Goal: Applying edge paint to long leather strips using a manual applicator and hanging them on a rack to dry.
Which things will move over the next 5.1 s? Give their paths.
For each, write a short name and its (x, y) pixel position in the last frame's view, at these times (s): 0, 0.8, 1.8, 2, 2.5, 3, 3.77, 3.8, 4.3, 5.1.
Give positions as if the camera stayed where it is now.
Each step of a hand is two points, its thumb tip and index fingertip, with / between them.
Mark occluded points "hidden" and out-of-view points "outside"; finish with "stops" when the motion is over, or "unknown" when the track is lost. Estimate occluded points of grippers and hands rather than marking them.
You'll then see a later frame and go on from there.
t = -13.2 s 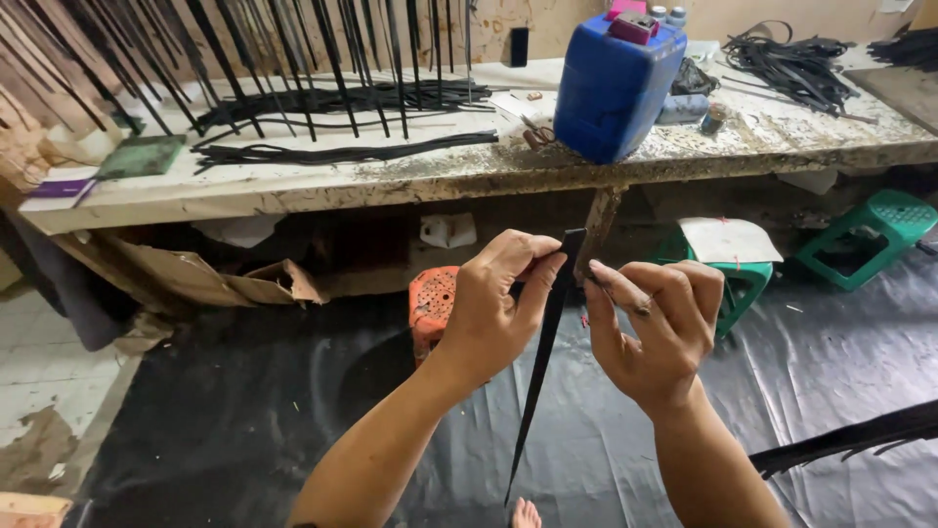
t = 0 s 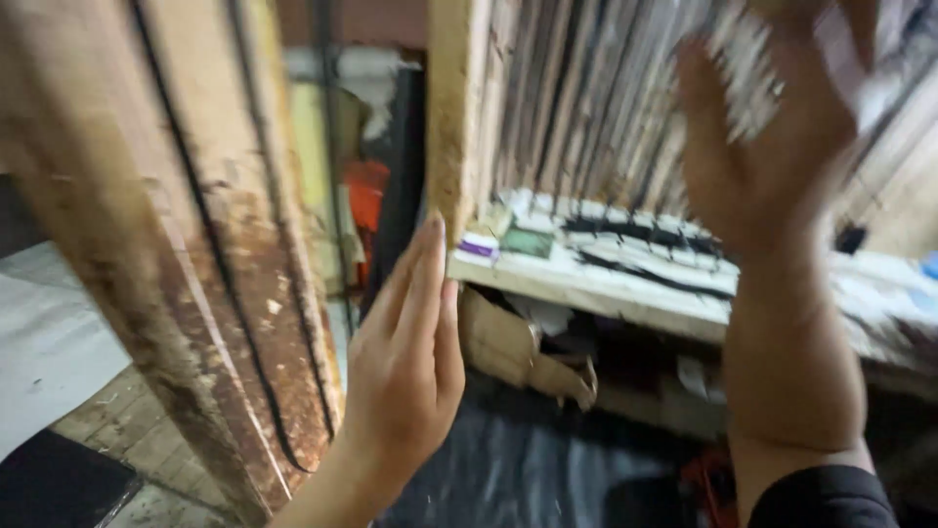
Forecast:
left hand: (458, 295)/(440, 230) outside outside outside outside outside outside outside outside (923, 293)/(917, 296)

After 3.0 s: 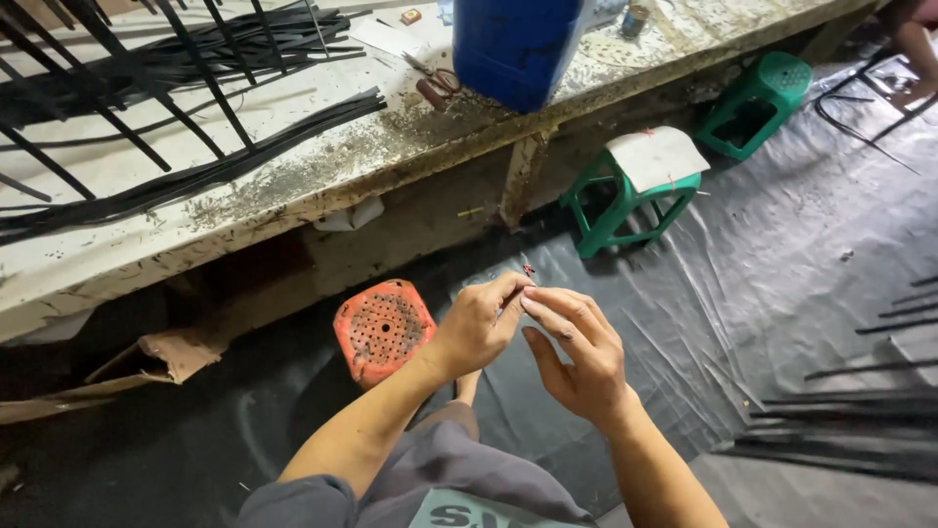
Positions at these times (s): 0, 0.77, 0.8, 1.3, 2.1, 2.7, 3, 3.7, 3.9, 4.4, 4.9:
long black leather strip: hidden hidden hidden hidden hidden hidden (300, 65) outside outside outside outside
left hand: (526, 293)/(533, 298) (519, 94)/(517, 114) (516, 91)/(516, 108) (470, 76)/(475, 82) (361, 44)/(361, 52) (339, 34)/(339, 42) (343, 28)/(343, 28) outside outside outside outside
right hand: (526, 321)/(522, 302) (534, 91)/(529, 74) (533, 87)/(528, 70) (496, 53)/(488, 41) (365, 103)/(361, 101) (380, 135)/(376, 129) (363, 48)/(365, 45) outside outside outside outside

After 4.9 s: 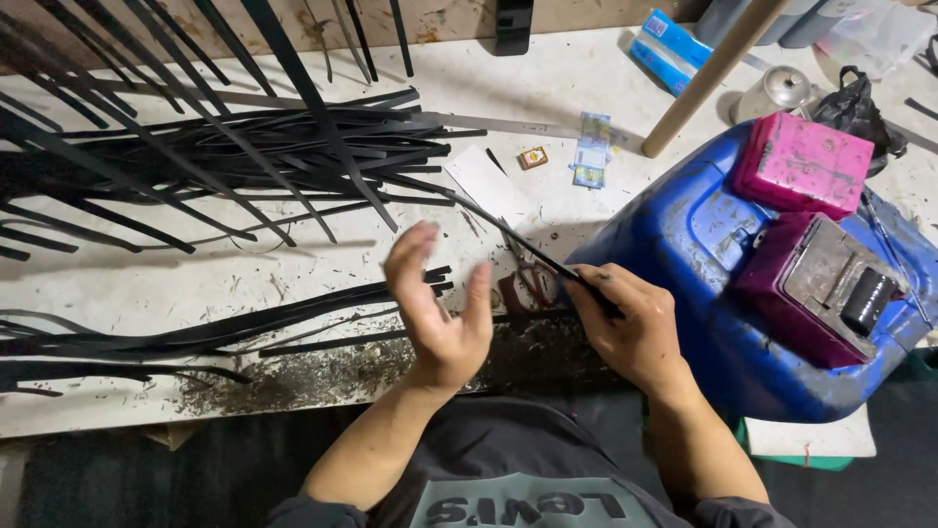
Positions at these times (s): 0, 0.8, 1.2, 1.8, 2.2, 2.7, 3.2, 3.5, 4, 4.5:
long black leather strip: (564, 273) (573, 318) (582, 318) (566, 328) (566, 319) (598, 329) (737, 313) (815, 289) (866, 278) (864, 272)
left hand: (497, 264)/(451, 232) (548, 306)/(554, 302) (566, 318)/(573, 313) (552, 322)/(560, 321) (540, 307)/(544, 306) (589, 329)/(596, 313) (708, 301)/(700, 289) (793, 281)/(788, 269) (840, 265)/(843, 266) (831, 255)/(840, 261)
right hand: (563, 281)/(572, 288) (604, 332)/(612, 325) (594, 332)/(603, 326) (580, 343)/(587, 332) (601, 343)/(597, 326) (611, 354)/(613, 335) (772, 362)/(793, 345) (835, 317)/(856, 312) (924, 310)/(918, 305) (911, 297)/(915, 288)

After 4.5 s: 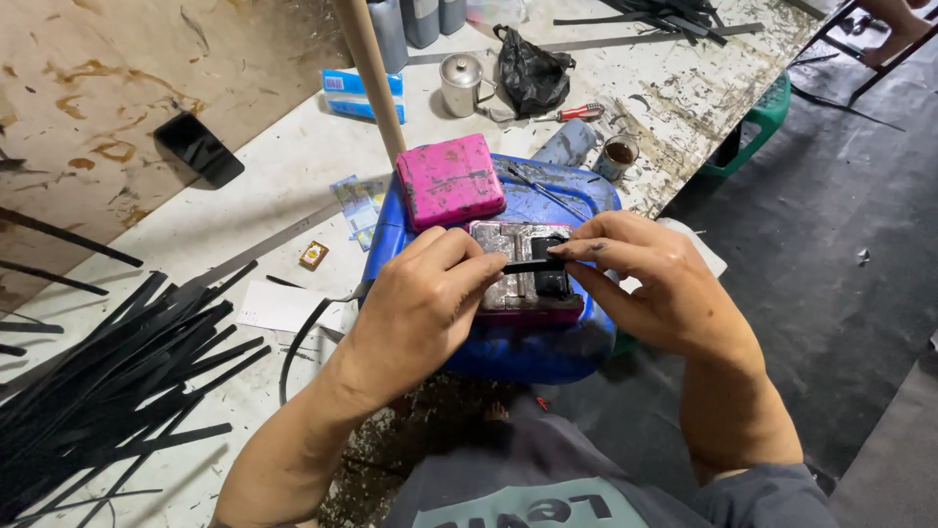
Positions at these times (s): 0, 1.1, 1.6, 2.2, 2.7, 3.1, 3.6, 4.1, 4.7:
long black leather strip: (525, 267) (512, 264) (511, 262) (512, 264) (535, 261) (548, 261) stops
left hand: (494, 270)/(505, 268) (492, 267)/(502, 260) (488, 269)/(493, 265) (484, 270)/(491, 275) (508, 268)/(509, 277) (524, 269)/(519, 279) (526, 266)/(525, 277) stops
right hand: (566, 263)/(561, 257) (550, 257)/(551, 258) (544, 257)/(544, 260) (544, 255)/(544, 260) (566, 256)/(567, 262) (581, 253)/(583, 261) (588, 255)/(593, 265) (593, 259)/(593, 262) (576, 261)/(570, 259)

